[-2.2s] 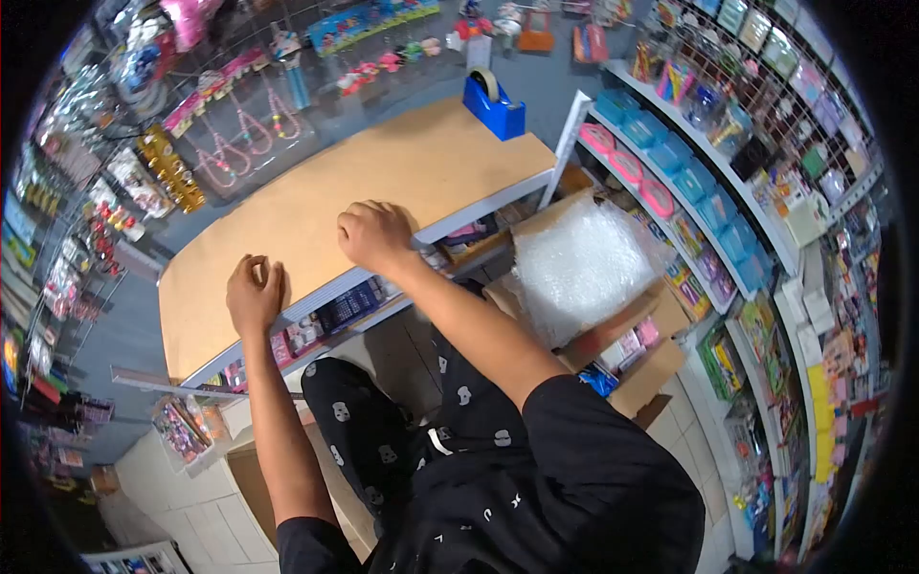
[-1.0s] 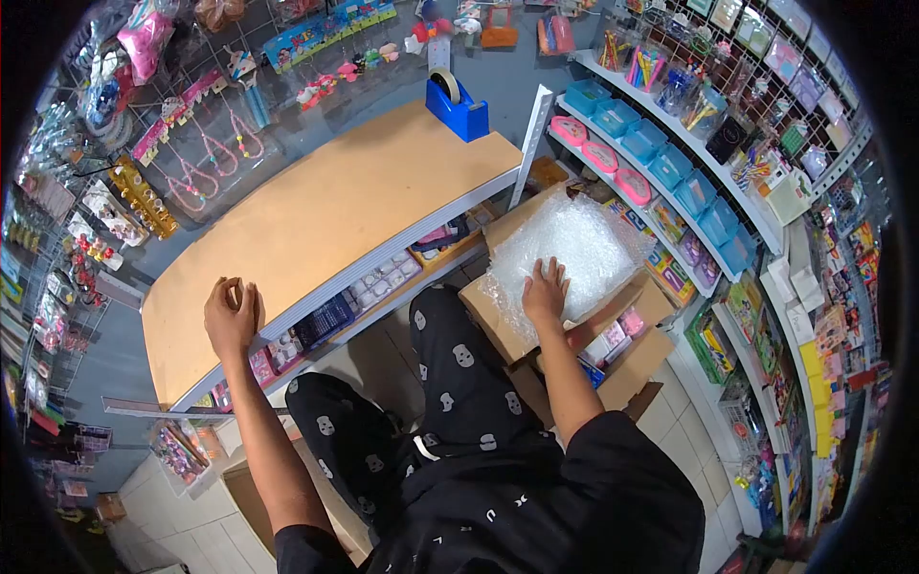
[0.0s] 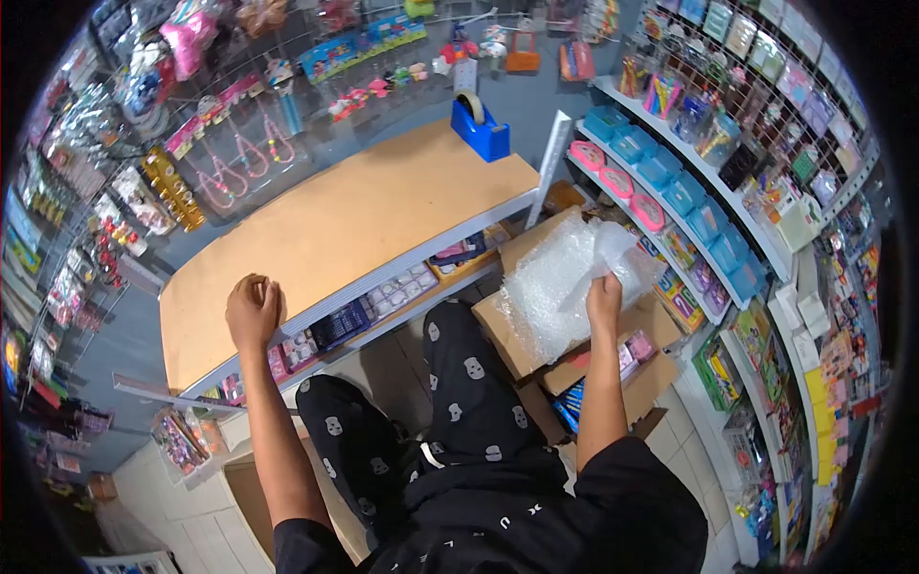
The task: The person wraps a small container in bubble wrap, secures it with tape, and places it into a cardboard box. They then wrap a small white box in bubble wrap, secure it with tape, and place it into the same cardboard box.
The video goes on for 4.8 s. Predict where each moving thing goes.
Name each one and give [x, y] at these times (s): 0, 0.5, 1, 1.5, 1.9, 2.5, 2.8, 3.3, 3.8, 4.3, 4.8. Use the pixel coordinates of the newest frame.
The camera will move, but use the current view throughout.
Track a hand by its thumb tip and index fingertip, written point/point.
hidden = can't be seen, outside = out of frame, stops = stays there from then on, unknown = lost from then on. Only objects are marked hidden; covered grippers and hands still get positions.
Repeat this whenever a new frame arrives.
bubble wrap sheet: [617, 258] [414, 213] [356, 248] [338, 244] [316, 245] [308, 246] stops
right hand: [597, 275]/[592, 268] [411, 237]/[409, 216] [355, 256]/[361, 220] [330, 261]/[332, 225] [321, 248]/[319, 221] [352, 235]/[351, 228] [356, 232]/[354, 226] [357, 236]/[353, 235] stops

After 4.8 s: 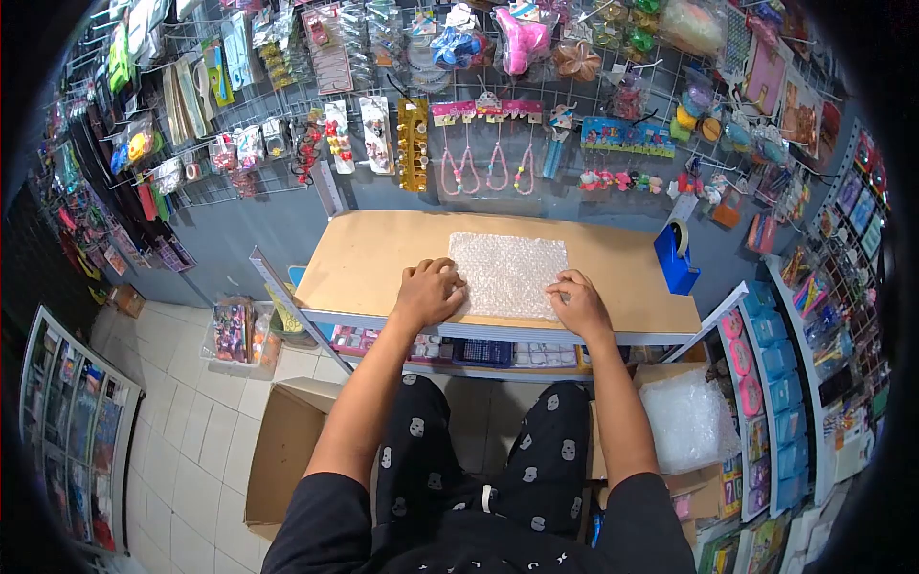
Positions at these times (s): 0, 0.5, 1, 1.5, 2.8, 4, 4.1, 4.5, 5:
cardboard box of small packaged goods: [685, 502] [685, 502] [685, 502] [685, 502] [685, 502] [685, 502] [685, 502] [670, 515] [665, 509]
left hand: [461, 292]/[458, 285] [463, 294]/[454, 273] [468, 297]/[458, 265] [472, 302]/[462, 267] [471, 298]/[462, 270] [461, 289]/[460, 268] stops
right hand: [554, 295]/[549, 292] [559, 287]/[553, 287] [549, 301]/[550, 285] [557, 269]/[564, 260] [549, 291]/[557, 271] [600, 502]/[601, 501] [600, 510]/[601, 509] [596, 515]/[600, 513] [595, 498]/[615, 485]

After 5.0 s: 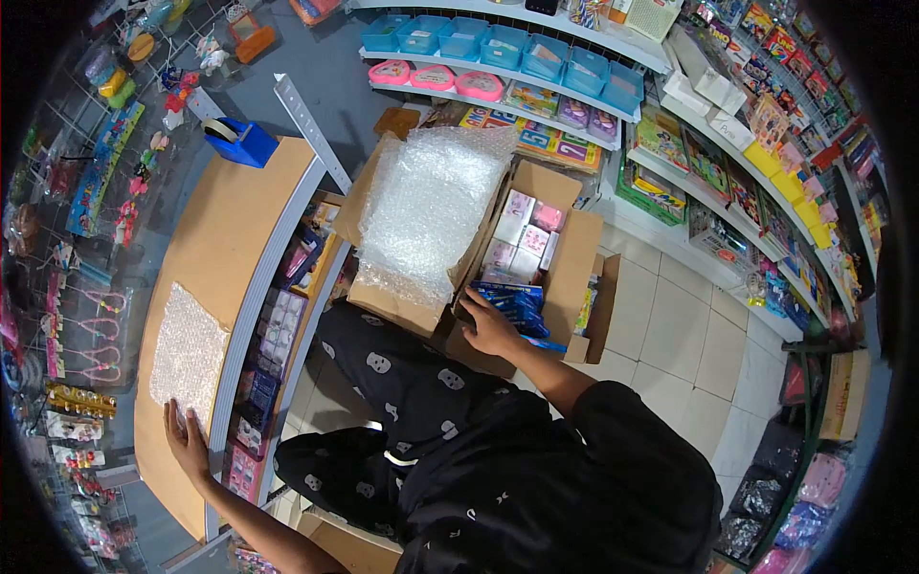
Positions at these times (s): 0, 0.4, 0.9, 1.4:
right hand: [465, 329]/[462, 300] [469, 326]/[463, 301] [493, 290]/[490, 284] [534, 268]/[534, 267]

